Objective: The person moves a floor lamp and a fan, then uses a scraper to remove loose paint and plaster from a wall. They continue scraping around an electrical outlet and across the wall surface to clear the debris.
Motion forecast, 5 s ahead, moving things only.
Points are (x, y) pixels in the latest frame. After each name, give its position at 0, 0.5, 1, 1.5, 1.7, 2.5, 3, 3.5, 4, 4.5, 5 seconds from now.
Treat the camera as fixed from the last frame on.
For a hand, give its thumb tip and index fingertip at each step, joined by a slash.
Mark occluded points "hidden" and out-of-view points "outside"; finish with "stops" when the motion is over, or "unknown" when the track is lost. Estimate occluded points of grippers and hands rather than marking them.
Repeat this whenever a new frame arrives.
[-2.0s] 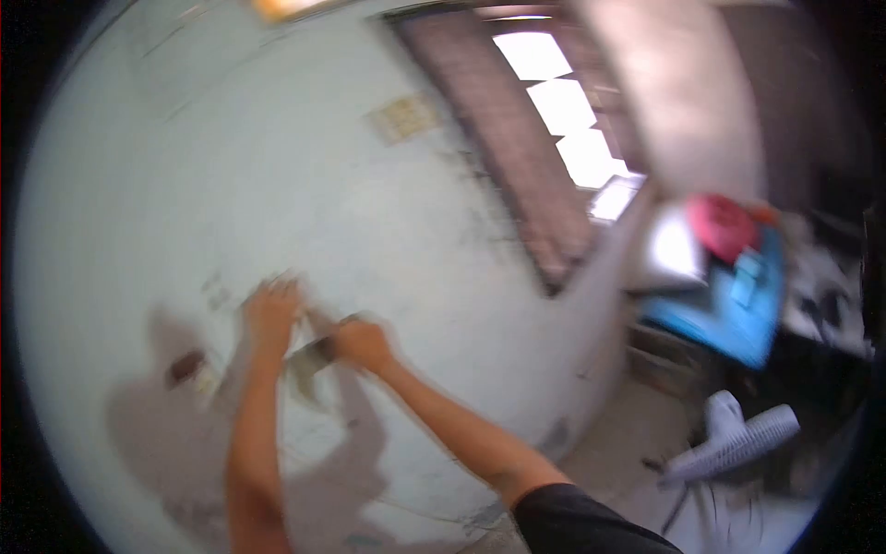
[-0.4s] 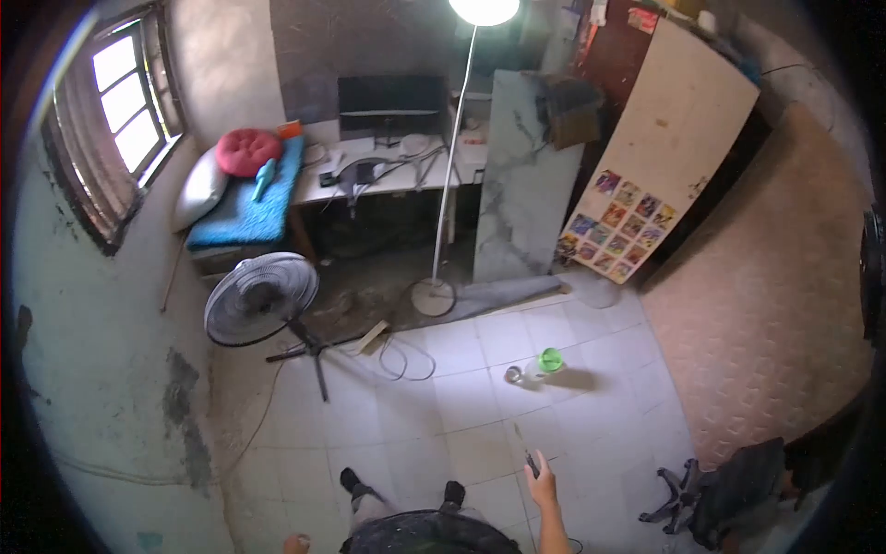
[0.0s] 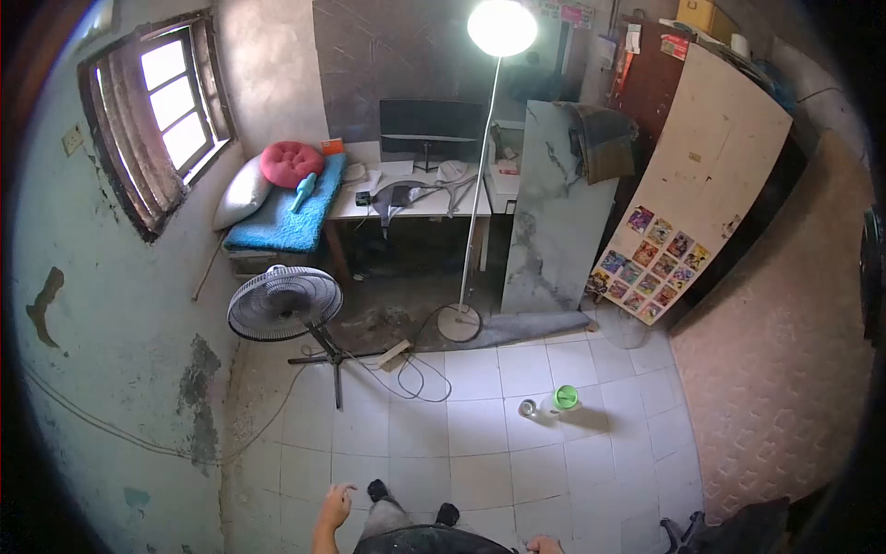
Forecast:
metal scraper with dark handle: (542, 469) (557, 456) (570, 445) (576, 380) (578, 363) (573, 379) (561, 379) (563, 389) (563, 381) (562, 373) (556, 377)
silver floor lamp: (482, 161) (482, 161) (482, 161) (482, 161) (478, 122) (484, 112) stops

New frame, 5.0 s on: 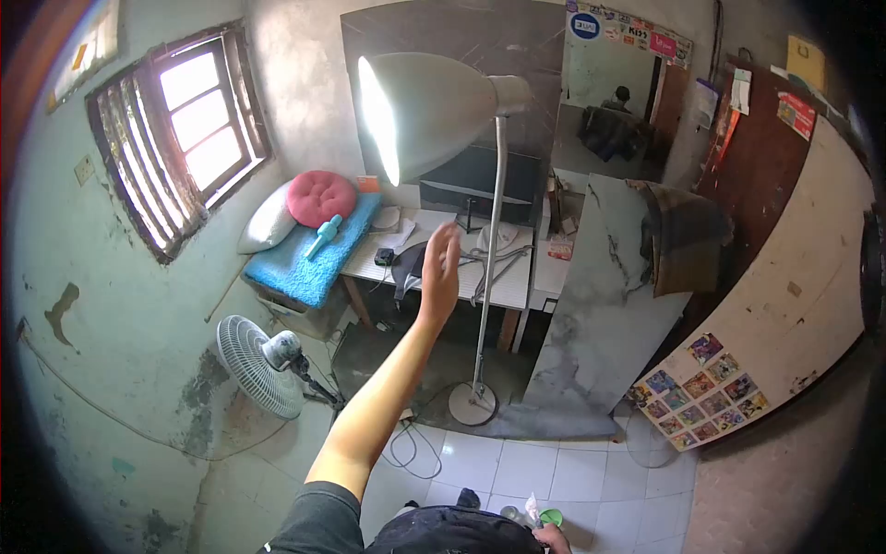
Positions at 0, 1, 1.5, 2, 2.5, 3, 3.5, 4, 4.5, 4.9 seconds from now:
metal scraper with dark handle: (533, 514) (542, 500) (530, 482) (454, 501) (375, 509) (303, 507) (152, 448) (78, 376) (49, 296) (50, 287)
silver floor lamp: (497, 219) (503, 200) (503, 186) (507, 206) (507, 206) hidden hidden hidden hidden hidden
left hand: (459, 242)/(452, 223) (509, 148)/(512, 150) (496, 146)/(502, 144) (500, 242)/(479, 199) (339, 530)/(338, 521) (255, 530)/(242, 514) (145, 453)/(141, 444) (73, 378)/(71, 368) (43, 298)/(43, 288) (44, 288)/(44, 278)
right hand: (529, 519)/(528, 517) (539, 514)/(540, 514) (525, 472)/(531, 469) (491, 439)/(498, 430) (406, 448)/(411, 437) (299, 513)/(300, 506) (160, 451)/(153, 443) (89, 383)/(80, 372) (57, 306)/(50, 296) (59, 293)/(51, 284)

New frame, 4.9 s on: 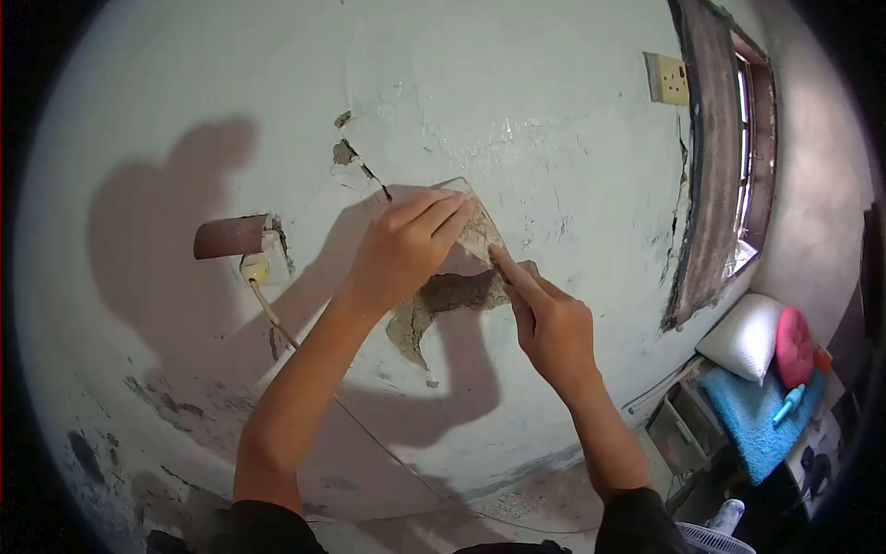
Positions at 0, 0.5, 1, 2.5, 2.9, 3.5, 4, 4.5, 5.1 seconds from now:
metal scraper with dark handle: (485, 244) (487, 226) (477, 221) (467, 216) (462, 207) (459, 202) (453, 193) (442, 171) (441, 159)
left hand: (443, 223)/(466, 199) (443, 218)/(467, 190) (435, 212)/(458, 183) (431, 203)/(447, 175) (428, 191)/(444, 163) (422, 183)/(439, 154) (413, 173)/(433, 144) (404, 152)/(423, 124) (404, 145)/(424, 115)
right hand: (513, 285)/(500, 242) (512, 274)/(501, 230) (504, 273)/(492, 230) (496, 268)/(479, 224) (491, 261)/(475, 216) (487, 250)/(471, 203) (481, 240)/(464, 194) (470, 217)/(454, 174) (471, 212)/(456, 168)

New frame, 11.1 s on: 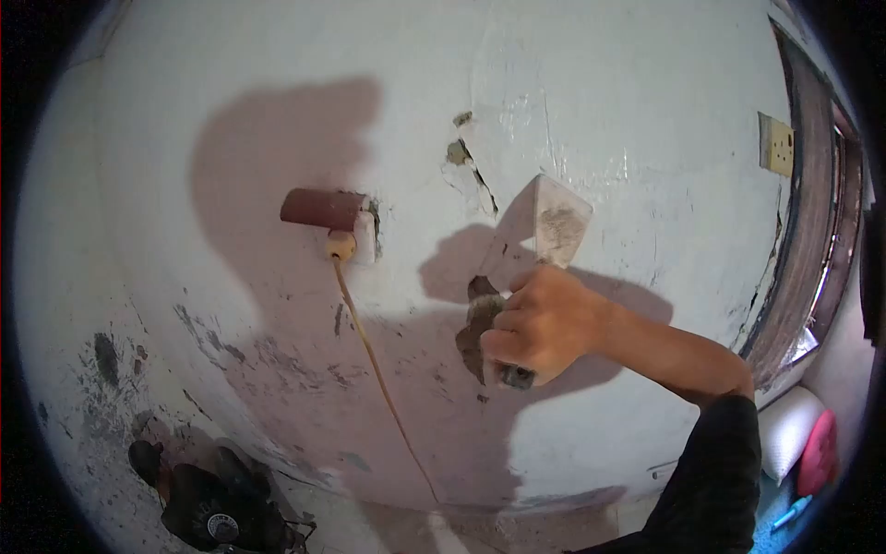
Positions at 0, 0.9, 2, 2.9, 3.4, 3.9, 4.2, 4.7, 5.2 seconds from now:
metal scraper with dark handle: hidden (566, 245) (576, 246) (557, 254) (572, 383) (574, 447) (573, 470) (575, 309) (611, 266)

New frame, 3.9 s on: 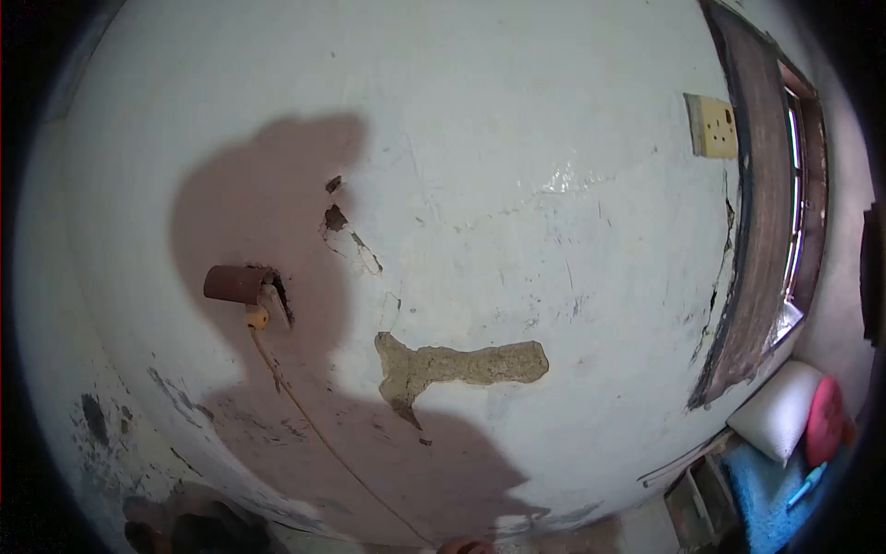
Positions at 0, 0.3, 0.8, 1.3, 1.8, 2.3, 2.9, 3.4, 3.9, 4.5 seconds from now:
metal scraper with dark handle: (518, 484) (531, 503) (464, 361) (499, 311) (508, 297) (516, 303) (504, 310) (488, 312) (492, 274) (482, 314)
left hand: (480, 543)/(484, 541) (451, 511)/(463, 497) (439, 341)/(460, 310) (502, 308)/(517, 274) (510, 292)/(519, 266) (515, 289)/(525, 261) (483, 287)/(496, 246) (469, 288)/(486, 248) (472, 246)/(489, 208) (457, 284)/(473, 246)
right hand: (565, 553)/(570, 551) (575, 514)/(564, 505) (464, 430)/(490, 377) (478, 383)/(509, 332) (504, 374)/(523, 325) (508, 372)/(531, 321) (499, 373)/(521, 320) (487, 370)/(509, 320) (484, 332)/(507, 283) (490, 370)/(496, 327)

